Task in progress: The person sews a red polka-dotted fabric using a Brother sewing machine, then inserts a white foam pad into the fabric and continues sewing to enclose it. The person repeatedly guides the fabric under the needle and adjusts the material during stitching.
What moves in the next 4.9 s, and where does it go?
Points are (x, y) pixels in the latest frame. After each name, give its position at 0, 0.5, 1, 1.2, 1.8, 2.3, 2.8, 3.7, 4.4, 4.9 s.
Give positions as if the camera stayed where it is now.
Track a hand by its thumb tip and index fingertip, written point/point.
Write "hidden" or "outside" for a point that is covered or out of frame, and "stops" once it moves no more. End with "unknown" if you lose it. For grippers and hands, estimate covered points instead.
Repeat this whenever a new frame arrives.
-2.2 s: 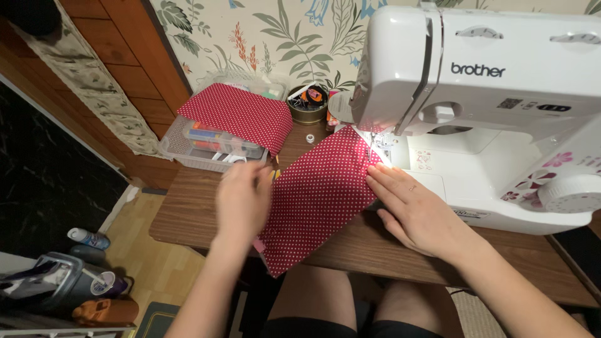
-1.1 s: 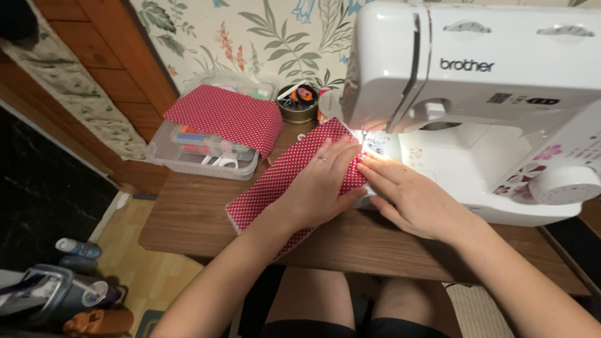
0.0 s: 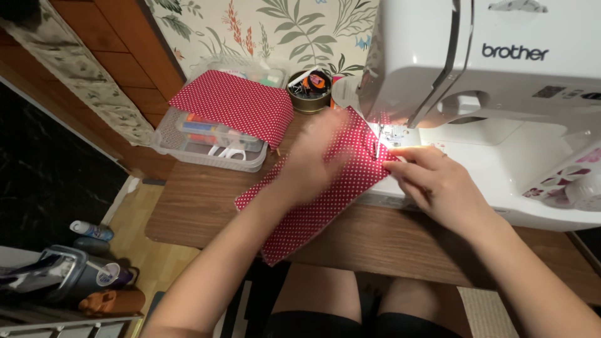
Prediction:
red polka-dot fabric with white padding backing and pink clip: (317, 186) (317, 186) (319, 185) (317, 186) (317, 193) (312, 187) (315, 175) (311, 166) stops
left hand: (352, 153)/(346, 115) (348, 118)/(339, 111) (348, 114)/(340, 112) (339, 118)/(325, 112) (328, 149)/(322, 130) (377, 174)/(370, 135) (376, 171)/(377, 135) (368, 165)/(370, 134) stops
right hand: (396, 178)/(386, 165) (399, 173)/(397, 157) (400, 176)/(399, 159) (395, 196)/(382, 167) (393, 195)/(383, 169) (395, 192)/(390, 163) (405, 181)/(399, 155) (450, 92)/(450, 104) (441, 122)/(439, 119) (428, 150)/(422, 146)

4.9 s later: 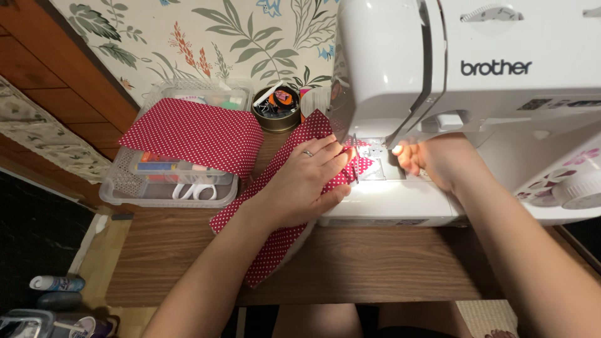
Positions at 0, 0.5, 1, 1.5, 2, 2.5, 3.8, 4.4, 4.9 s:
right hand: (410, 159)/(402, 155) (381, 193)/(368, 166) stops

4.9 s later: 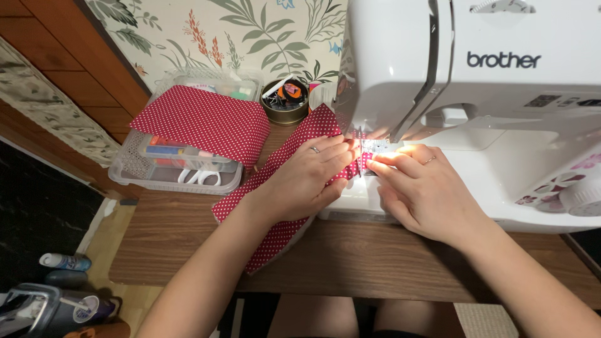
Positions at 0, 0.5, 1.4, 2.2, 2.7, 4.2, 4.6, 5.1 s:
red polka-dot fabric with white padding backing and pink clip: (291, 187) (289, 187) (289, 185) (289, 184) (289, 182) (296, 178) stops
left hand: (346, 182)/(354, 153) (345, 182)/(353, 150) (345, 177)/(351, 147) (343, 173)/(352, 144) (343, 170)/(353, 142) (343, 156)/(347, 140) (343, 151)/(337, 150) (316, 114)/(301, 110)
right hand: (384, 190)/(370, 164) (383, 190)/(372, 162) (383, 191)/(375, 161) (382, 188)/(377, 156) (397, 174)/(393, 153) (424, 100)/(416, 114) (419, 110)/(411, 123) (423, 101)/(417, 116)

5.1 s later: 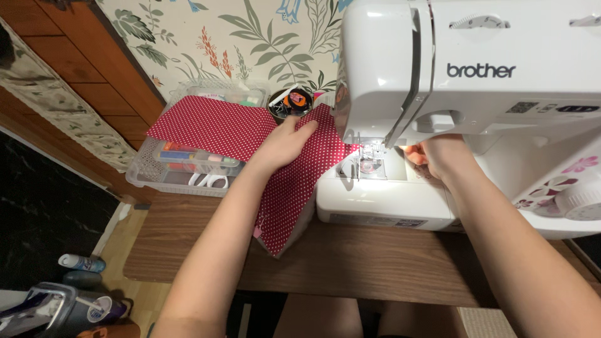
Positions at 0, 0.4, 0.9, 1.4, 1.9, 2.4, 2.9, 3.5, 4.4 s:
red polka-dot fabric with white padding backing and pink clip: (296, 178) (295, 181) (289, 185) (279, 197) (281, 221) (292, 243) (309, 254) (292, 252) (316, 259)
left hand: (314, 122)/(301, 118) (306, 121)/(303, 140) (292, 126)/(287, 138) (281, 163)/(278, 154) (284, 182)/(283, 176) (315, 219)/(324, 201) (327, 167)/(336, 152) (329, 169)/(339, 166) (343, 187)/(340, 181)
right hand: (414, 109)/(408, 123) (426, 100)/(418, 112) (451, 106)/(432, 118) (359, 191)/(356, 176) (332, 222)/(328, 195) (327, 242)/(336, 178) (335, 240)/(334, 209) (300, 244)/(294, 230) (354, 249)/(347, 236)

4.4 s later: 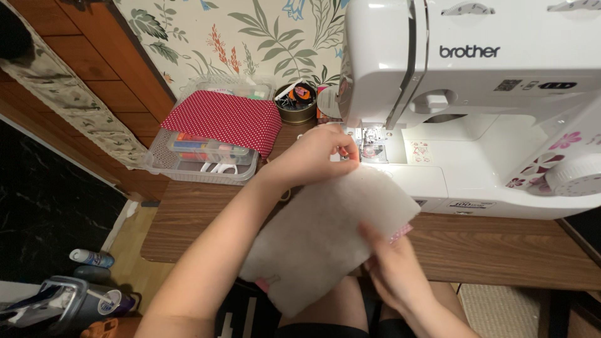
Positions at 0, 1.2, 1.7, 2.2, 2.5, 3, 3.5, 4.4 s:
red polka-dot fabric with white padding backing and pink clip: (329, 235) (327, 232) (386, 230) (438, 206) (443, 191) (447, 202) (450, 205) (462, 184)
left hand: (354, 167)/(351, 162) (376, 137)/(361, 148) (358, 172)/(356, 159) (371, 195)/(373, 162) (379, 205)/(374, 159) (396, 208)/(387, 156) (393, 212)/(386, 158) (395, 206)/(388, 157)
right hand: (364, 225)/(356, 215) (361, 233)/(358, 210) (415, 204)/(402, 200) (422, 151)/(415, 148) (416, 133)/(430, 123) (466, 175)/(500, 150) (474, 181)/(478, 158) (455, 141)/(449, 144)

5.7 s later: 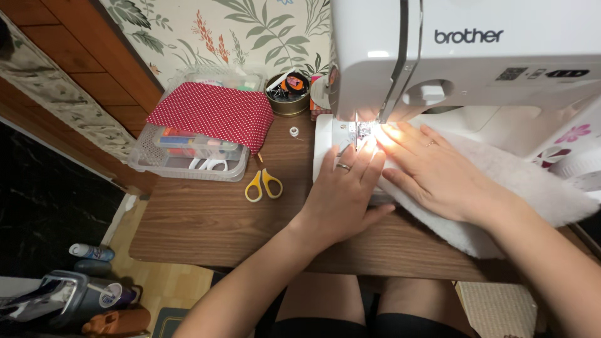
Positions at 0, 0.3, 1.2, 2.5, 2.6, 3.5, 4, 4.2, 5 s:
red polka-dot fabric with white padding backing and pink clip: (470, 186) (460, 183) (488, 187) (434, 162) (438, 165) (438, 160) (433, 152) (436, 151) (437, 159)
left hand: (391, 206)/(379, 154) (394, 201)/(402, 150) (441, 217)/(484, 161) (443, 225)/(425, 146) (440, 225)/(430, 151) (403, 204)/(402, 147) (378, 206)/(372, 160) (377, 203)/(369, 160) (353, 200)/(356, 161)
right hand: (389, 173)/(380, 137) (449, 165)/(435, 126) (561, 209)/(564, 195) (469, 182)/(472, 112) (467, 183)/(482, 111) (413, 157)/(415, 136) (404, 169)/(376, 136) (387, 174)/(378, 135) (380, 175)/(369, 141)

